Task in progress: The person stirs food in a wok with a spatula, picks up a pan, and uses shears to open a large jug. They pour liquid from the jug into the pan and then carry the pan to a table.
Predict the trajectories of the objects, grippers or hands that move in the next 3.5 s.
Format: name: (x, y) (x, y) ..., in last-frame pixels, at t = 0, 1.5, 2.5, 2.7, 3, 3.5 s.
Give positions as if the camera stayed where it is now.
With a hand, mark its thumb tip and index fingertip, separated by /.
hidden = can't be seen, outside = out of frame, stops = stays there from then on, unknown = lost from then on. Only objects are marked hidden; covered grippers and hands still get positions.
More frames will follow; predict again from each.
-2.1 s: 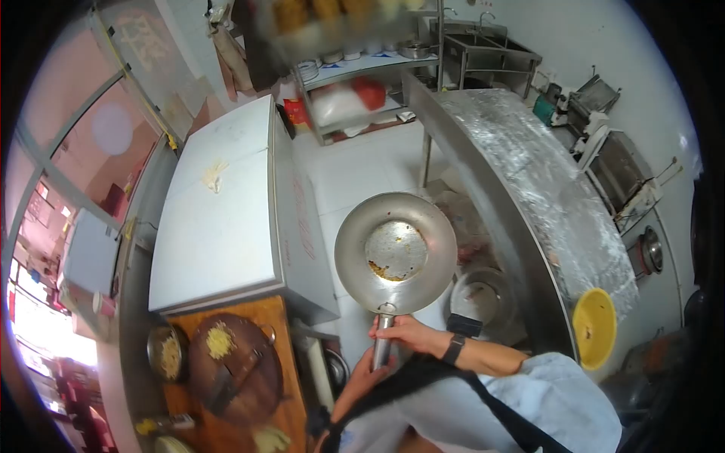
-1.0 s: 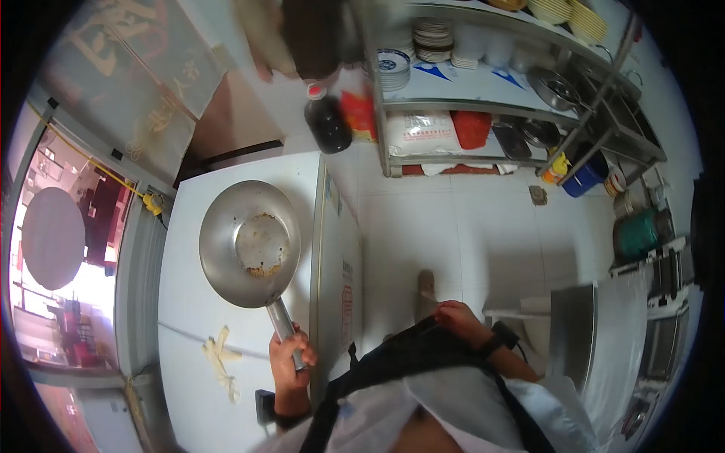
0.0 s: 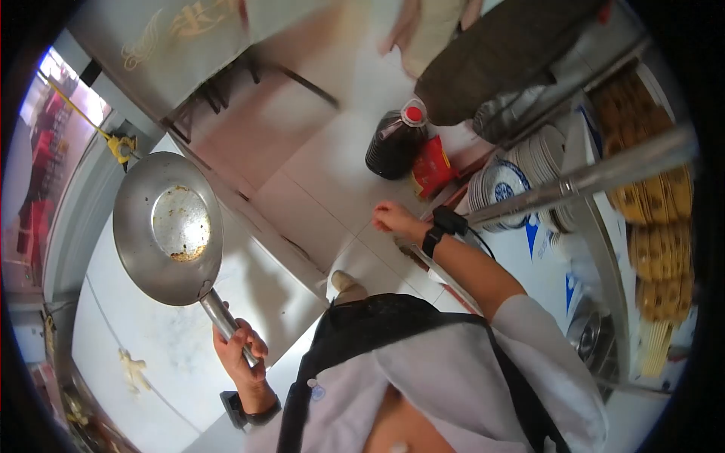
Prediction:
red jug cap: (415, 113) (408, 113) (410, 115) (407, 112) (412, 117) (393, 140)
left hand: (235, 329)/(224, 307) (259, 319)/(267, 320) (264, 279)/(272, 282) (265, 294)/(272, 295) (266, 294)/(273, 294) (268, 282)/(271, 285)
right hand: (373, 215)/(372, 215) (409, 115)/(406, 108) (418, 116)/(405, 111) (406, 114)/(405, 103) (405, 113)/(416, 114) (395, 148)/(388, 136)

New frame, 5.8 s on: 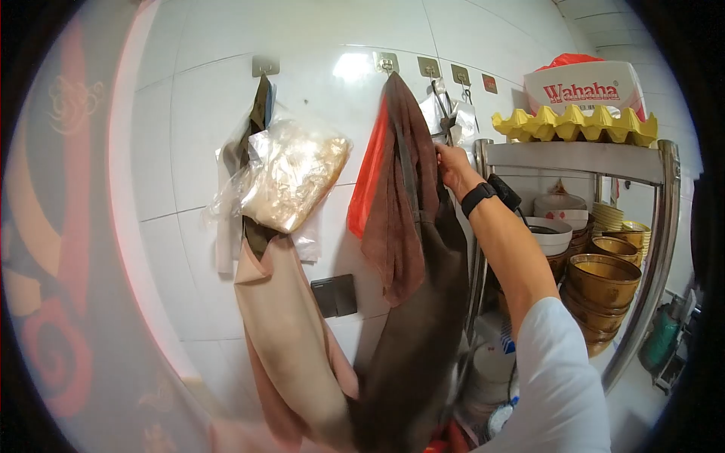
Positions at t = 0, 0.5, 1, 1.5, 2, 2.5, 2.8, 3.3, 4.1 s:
black metal shears: hidden hidden (476, 147) outside outside outside outside outside outside

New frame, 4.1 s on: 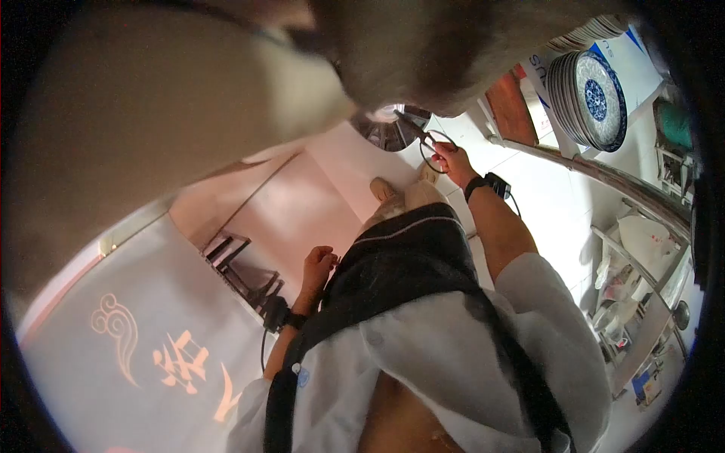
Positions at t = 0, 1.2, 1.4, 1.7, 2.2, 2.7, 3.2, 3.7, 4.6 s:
black metal shears: (424, 138) (415, 150) (415, 150) (423, 147) (440, 178) (433, 185) (433, 187) (438, 186) hidden
left hand: (329, 253)/(331, 248) (386, 114)/(388, 107) (390, 115)/(389, 107) (390, 102)/(391, 94) (377, 96)/(380, 91) (367, 101)/(370, 100) (372, 106)/(373, 105) (378, 100)/(381, 102) (447, 133)/(452, 134)
right hand: (436, 145)/(433, 146) (422, 165)/(418, 166) (420, 166)/(418, 168) (425, 164)/(426, 163) (438, 191)/(438, 190) (432, 203)/(432, 202) stops

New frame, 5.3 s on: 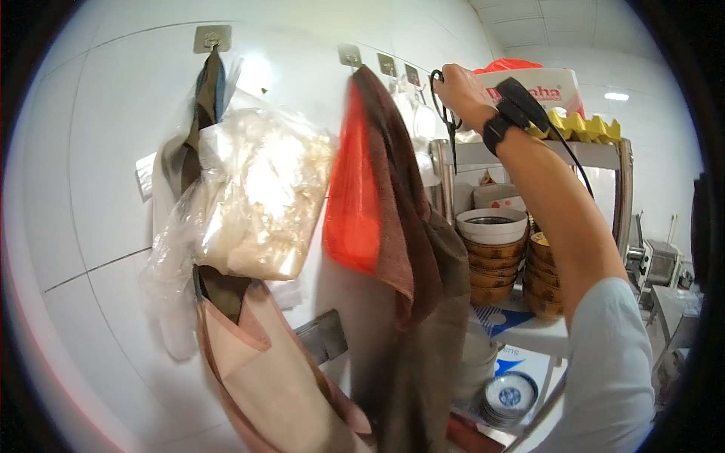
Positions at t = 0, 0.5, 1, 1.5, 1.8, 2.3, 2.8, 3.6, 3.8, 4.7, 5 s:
steel wok pan: hidden hidden hidden hidden hidden hidden (625, 430) outside outside outside outside
black metal shears: (446, 113) (420, 117) hidden hidden hidden hidden hidden hidden hidden hidden hidden
left hand: (424, 450)/(428, 451) (405, 450)/(410, 451) outside outside unknown
right hand: (439, 80)/(447, 80) (395, 76)/(401, 77) (477, 217)/(478, 197) unknown

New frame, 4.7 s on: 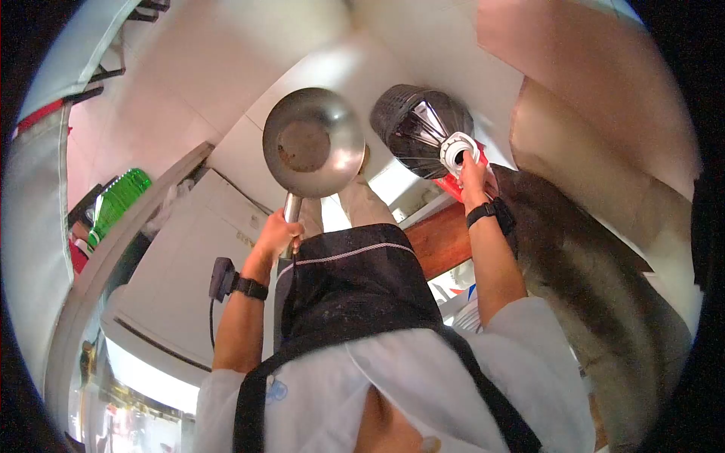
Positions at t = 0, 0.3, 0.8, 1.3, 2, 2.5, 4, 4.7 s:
steel wok pan: (314, 143) (322, 134) (317, 109) (270, 95) (305, 81) (363, 100) (294, 73) (288, 72)
large plastic jug of dark liquid: (424, 131) (419, 132) (405, 135) (403, 131) (410, 129) (432, 125) (382, 83) (374, 79)
left hand: (302, 227)/(299, 218) (305, 215)/(302, 205) (300, 184)/(297, 179) (243, 180)/(245, 168) (278, 156)/(275, 150) (323, 164)/(317, 153) (288, 136)/(285, 131) (282, 133)/(279, 128)
right hand: (466, 148)/(463, 161) (453, 147)/(451, 158) (444, 153)/(446, 160) (456, 163)/(455, 174) (448, 151)/(448, 162) (443, 127)/(449, 142) (356, 62)/(361, 70) (346, 60)/(350, 67)

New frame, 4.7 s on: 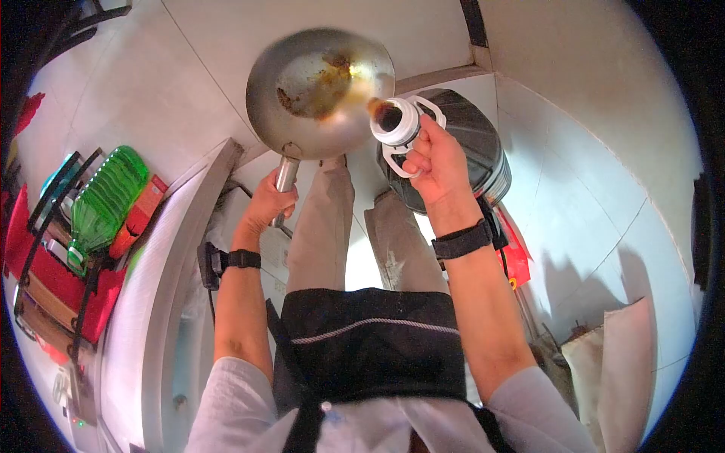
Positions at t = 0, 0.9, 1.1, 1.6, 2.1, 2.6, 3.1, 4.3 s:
steel wok pan: (321, 94) (313, 92) (314, 93) (313, 91) (316, 91) (314, 91) (311, 97) (419, 256)
large plastic jug of dark liquid: (449, 145) (443, 134) (446, 134) (442, 130) (450, 134) (443, 131) (446, 132) (512, 255)
left hand: (298, 195)/(294, 182) (295, 190)/(290, 178) (295, 191)/(291, 177) (293, 189)/(289, 175) (293, 187)/(290, 175) (292, 185)/(288, 174) (293, 191)/(289, 180) (378, 352)/(375, 337)
right hand: (424, 118)/(429, 136) (412, 110)/(413, 124) (415, 109)/(416, 125) (413, 108)/(416, 124) (416, 110)/(418, 126) (410, 107)/(409, 120) (407, 112)/(410, 128) (537, 286)/(534, 286)

